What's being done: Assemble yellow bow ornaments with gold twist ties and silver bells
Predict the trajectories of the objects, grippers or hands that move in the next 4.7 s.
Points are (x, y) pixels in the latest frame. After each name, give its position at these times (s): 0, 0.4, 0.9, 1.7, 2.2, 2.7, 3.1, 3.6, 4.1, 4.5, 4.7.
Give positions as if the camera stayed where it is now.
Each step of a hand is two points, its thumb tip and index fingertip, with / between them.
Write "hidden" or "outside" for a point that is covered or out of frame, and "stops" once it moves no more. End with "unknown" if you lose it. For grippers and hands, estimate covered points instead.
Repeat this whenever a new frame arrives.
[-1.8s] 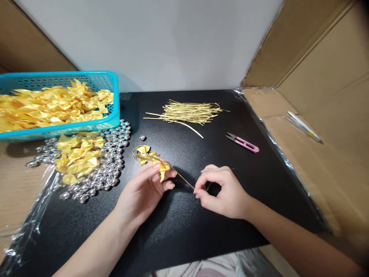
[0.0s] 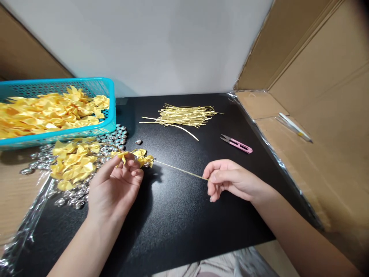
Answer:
yellow bow ornament with gold loop and bell: (122, 157) (128, 159) (147, 171) (167, 180) (181, 186) (178, 190) (180, 192) (183, 187) (185, 186) (185, 188) (187, 189)
needle with gold thread: (184, 172) (188, 165) (205, 152) (209, 167) (208, 178) (223, 170) (224, 169) (217, 175) (198, 188) (210, 178) (203, 164)
left hand: (121, 157)/(118, 156) (128, 157)/(123, 157) (154, 171)/(152, 172) (172, 178)/(171, 180) (184, 189)/(186, 179) (184, 191)/(181, 187) (185, 193)/(180, 190) (187, 191)/(185, 182) (189, 190)/(187, 183) (188, 191)/(187, 182) (190, 193)/(189, 184)
right hand: (210, 182)/(206, 180) (233, 175)/(232, 176) (262, 130)/(263, 136) (235, 141)/(237, 146) (221, 148)/(225, 155) (254, 134)/(259, 139) (263, 130)/(269, 136) (252, 166)/(251, 167) (204, 188)/(200, 198) (216, 173)/(215, 177) (198, 182)/(205, 179)

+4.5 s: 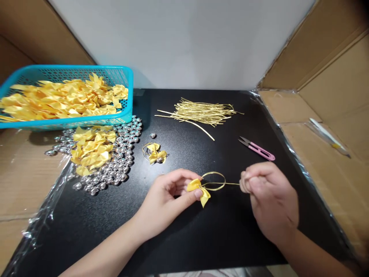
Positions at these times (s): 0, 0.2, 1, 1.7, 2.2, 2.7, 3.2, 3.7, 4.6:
yellow bow ornament with gold loop and bell: (201, 190) (203, 192) (203, 193) (203, 193) (204, 193) (211, 188) (214, 182) (215, 181) (217, 185)
needle with gold thread: (231, 184) (222, 168) (222, 205) (224, 203) (222, 202) (220, 206) (216, 201) (217, 198) (235, 165)
pair of yellow bow ornaments with bells: (155, 153) (155, 153) (155, 153) (155, 153) (155, 153) (155, 153) (165, 157) (176, 167) (148, 146)
left hand: (204, 194)/(203, 184) (206, 197)/(205, 186) (205, 195)/(202, 193) (206, 195)/(202, 192) (206, 200)/(208, 184) (175, 173)/(178, 162) (162, 163)/(164, 168) (168, 167)/(165, 181) (207, 195)/(214, 174)
right hand: (237, 179)/(236, 184) (215, 186)/(224, 184) (228, 191)/(231, 200) (238, 170)/(235, 189) (235, 171)/(230, 191) (236, 174)/(237, 197) (236, 170)/(237, 193) (237, 168)/(237, 191) (233, 171)/(234, 192)

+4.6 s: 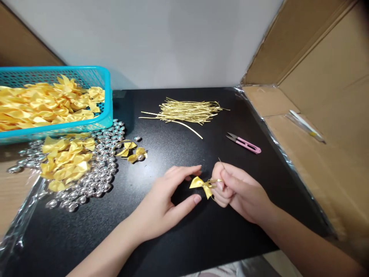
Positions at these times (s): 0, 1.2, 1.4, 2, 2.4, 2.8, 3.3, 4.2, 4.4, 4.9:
yellow bow ornament with gold loop and bell: (204, 185) (224, 157) (229, 156) (220, 159) (220, 179) (210, 185) (202, 179) (202, 179) (203, 180) (199, 178)
needle with gold thread: (221, 162) (250, 165) (253, 167) (289, 158) (301, 165) (243, 165) (223, 179) (213, 157) stops
left hand: (197, 196)/(202, 173) (183, 190)/(188, 197) (186, 184)/(191, 187) (220, 162)/(222, 160) (219, 171)/(225, 177) (215, 175)/(214, 182) (201, 173)/(202, 171) (201, 177)/(201, 175) (201, 179)/(202, 178) (205, 181)/(203, 176)
right hand: (218, 169)/(222, 190) (328, 134)/(308, 164) (348, 127)/(318, 166) unknown

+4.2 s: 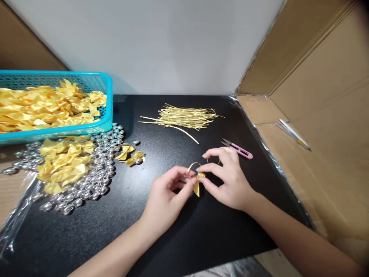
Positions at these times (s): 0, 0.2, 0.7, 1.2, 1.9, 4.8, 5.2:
yellow bow ornament with gold loop and bell: (197, 182) (198, 183) (194, 182) (189, 181) (187, 170) (195, 167) (187, 167)
needle with gold thread: (208, 162) (208, 162) (207, 164) (209, 171) (212, 160) hidden hidden
left hand: (197, 180)/(197, 179) (196, 183)/(197, 181) (200, 185)/(198, 179) (194, 179)/(192, 184) (191, 173)/(190, 170) (200, 180)/(195, 174) (190, 171)/(187, 175)
right hand: (203, 176)/(199, 175) (201, 179)/(196, 176) (201, 178)/(200, 181) (209, 163)/(207, 162) (216, 151)/(214, 160) (197, 186)/(196, 187) (188, 182)/(190, 190)

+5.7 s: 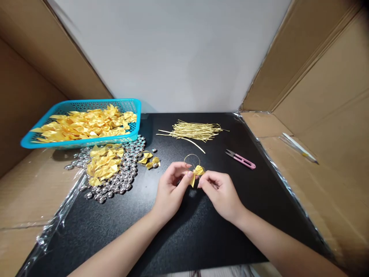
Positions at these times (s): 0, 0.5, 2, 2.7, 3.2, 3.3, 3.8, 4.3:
yellow bow ornament with gold loop and bell: (196, 174) (195, 171) (197, 173) (197, 173) (194, 173) (196, 175) (197, 180) (205, 203)
needle with gold thread: hidden hidden (194, 168) (194, 168) (190, 167) (192, 168) (201, 180) (204, 187)
left hand: (193, 173)/(190, 169) (197, 178)/(195, 178) (195, 177)/(194, 179) (198, 178)/(194, 177) (193, 177)/(190, 179) (194, 178)/(190, 180) (194, 182)/(192, 184) (201, 204)/(198, 205)
right hand: (200, 181)/(202, 193) (199, 183)/(203, 194) (196, 180)/(198, 193) (196, 181)/(198, 192) (210, 169)/(207, 167) (203, 172)/(200, 169) (205, 174)/(204, 178) (201, 178)/(202, 183)

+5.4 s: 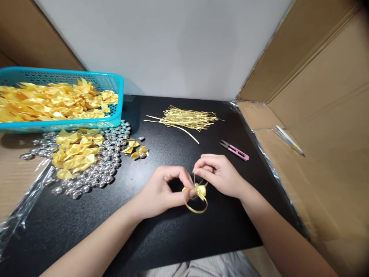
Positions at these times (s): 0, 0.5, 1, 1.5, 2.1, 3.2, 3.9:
yellow bow ornament with gold loop and bell: (197, 193) (191, 177) (190, 173) (196, 190) (197, 192) (195, 191) (195, 187)
needle with gold thread: (194, 178) (192, 182) (190, 186) hidden hidden hidden hidden
left hand: (196, 193)/(190, 196) (194, 180)/(184, 180) (191, 176)/(185, 176) (193, 189)/(189, 193) (197, 192)/(190, 192) (198, 191)/(188, 192) (197, 186)/(189, 188)
right hand: (194, 170)/(196, 177) (191, 172)/(192, 177) (194, 163)/(188, 167) (193, 183)/(190, 181) (194, 183)/(201, 187) (193, 181)/(193, 182) (196, 179)/(200, 182)

